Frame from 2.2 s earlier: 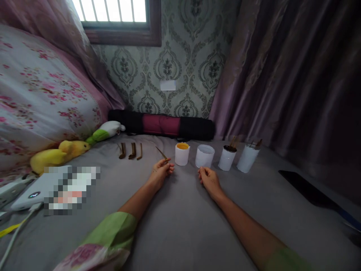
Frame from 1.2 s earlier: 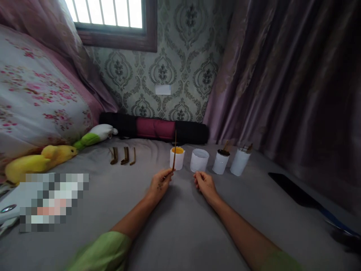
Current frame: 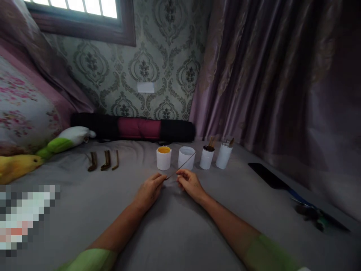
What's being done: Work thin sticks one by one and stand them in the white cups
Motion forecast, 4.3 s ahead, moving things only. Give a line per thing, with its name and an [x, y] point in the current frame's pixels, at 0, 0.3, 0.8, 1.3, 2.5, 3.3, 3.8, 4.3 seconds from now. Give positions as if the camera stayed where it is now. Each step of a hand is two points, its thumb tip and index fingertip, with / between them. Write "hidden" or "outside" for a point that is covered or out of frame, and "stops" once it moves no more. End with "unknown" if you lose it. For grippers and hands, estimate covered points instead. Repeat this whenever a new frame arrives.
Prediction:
thin golden stick: [179, 169] [180, 171] [178, 175] [181, 172] [183, 172] [179, 175] [179, 176] [193, 171]
left hand: [163, 182]/[170, 178] [162, 184]/[170, 179] [162, 184]/[168, 181] [162, 183]/[167, 182] [168, 179]/[170, 180] [165, 180]/[166, 181] [164, 179]/[165, 181] [156, 176]/[158, 175]
right hand: [178, 177]/[176, 174] [176, 178]/[175, 174] [180, 171]/[178, 172] [181, 170]/[180, 171] [184, 169]/[182, 170] [196, 165]/[193, 167] [199, 166]/[197, 168] [212, 159]/[212, 162]

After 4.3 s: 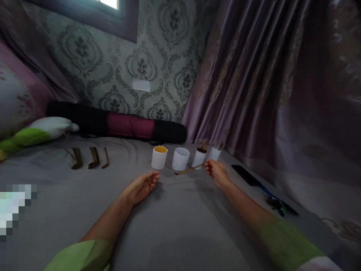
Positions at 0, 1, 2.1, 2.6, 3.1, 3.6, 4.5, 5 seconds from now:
thin golden stick: [191, 169] [217, 141] [208, 145] [206, 147] [206, 148] [206, 148] hidden hidden
right hand: [208, 159]/[207, 161] [232, 129]/[228, 132] [214, 134]/[212, 139] [211, 138]/[209, 142] [211, 140]/[209, 144] [210, 142]/[208, 144] [213, 146]/[211, 146] [215, 144]/[211, 147]

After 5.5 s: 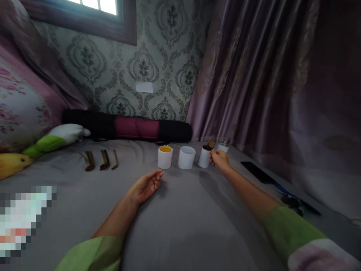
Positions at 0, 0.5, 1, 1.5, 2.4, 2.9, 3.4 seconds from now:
left hand: [158, 173]/[161, 171] [158, 173]/[161, 171] [157, 171]/[161, 170] [151, 164]/[151, 164] [119, 162]/[120, 161] unknown
right hand: [212, 151]/[209, 154] [186, 166]/[183, 170] [176, 166]/[174, 172] stops

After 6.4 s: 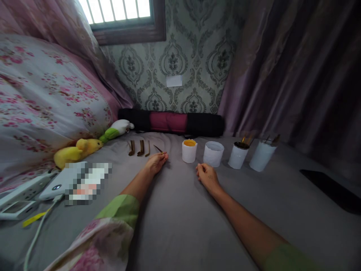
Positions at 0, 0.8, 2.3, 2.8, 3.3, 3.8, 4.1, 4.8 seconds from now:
thin golden stick: [160, 151] [170, 153] [181, 146] [188, 146] [197, 151] [200, 157] [203, 158] [206, 161]
left hand: [165, 156]/[166, 152] [176, 158]/[178, 157] [181, 164]/[185, 162] [182, 166]/[186, 164] [184, 168]/[188, 165] [184, 170]/[189, 167] [185, 172]/[189, 169] [186, 172]/[191, 171]

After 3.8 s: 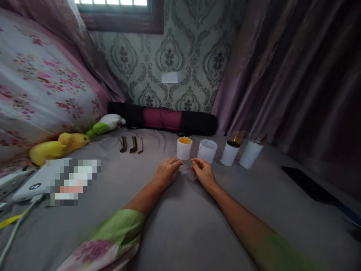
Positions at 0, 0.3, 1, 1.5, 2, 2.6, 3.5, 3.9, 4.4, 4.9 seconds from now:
thin golden stick: [195, 154] [199, 155] [201, 158] [199, 160] [198, 160] [199, 161] [202, 165] [203, 164] [237, 151] [259, 134]
right hand: [193, 162]/[191, 161] [190, 164]/[190, 160] [193, 161]/[191, 162] [194, 161]/[192, 161] [197, 159]/[195, 160] [196, 161]/[194, 162] [225, 157]/[222, 158] [228, 155]/[226, 158] [267, 141]/[263, 143] [293, 115]/[284, 119]

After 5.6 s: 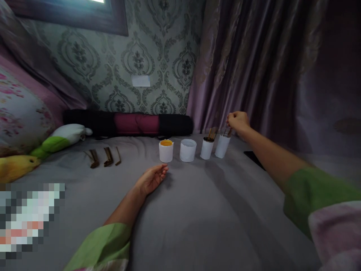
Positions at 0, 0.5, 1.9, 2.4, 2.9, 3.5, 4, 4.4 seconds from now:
left hand: [164, 167]/[166, 165] [164, 167]/[166, 165] [164, 167]/[166, 165] [164, 166]/[166, 165] [163, 165]/[165, 164] [164, 166]/[166, 164] [150, 161]/[150, 160] [141, 159]/[139, 160]
right hand: [229, 114]/[226, 119] [222, 124]/[219, 127] [221, 132]/[218, 136] [219, 143]/[216, 145] [191, 158]/[189, 161] [184, 160]/[182, 165] stops

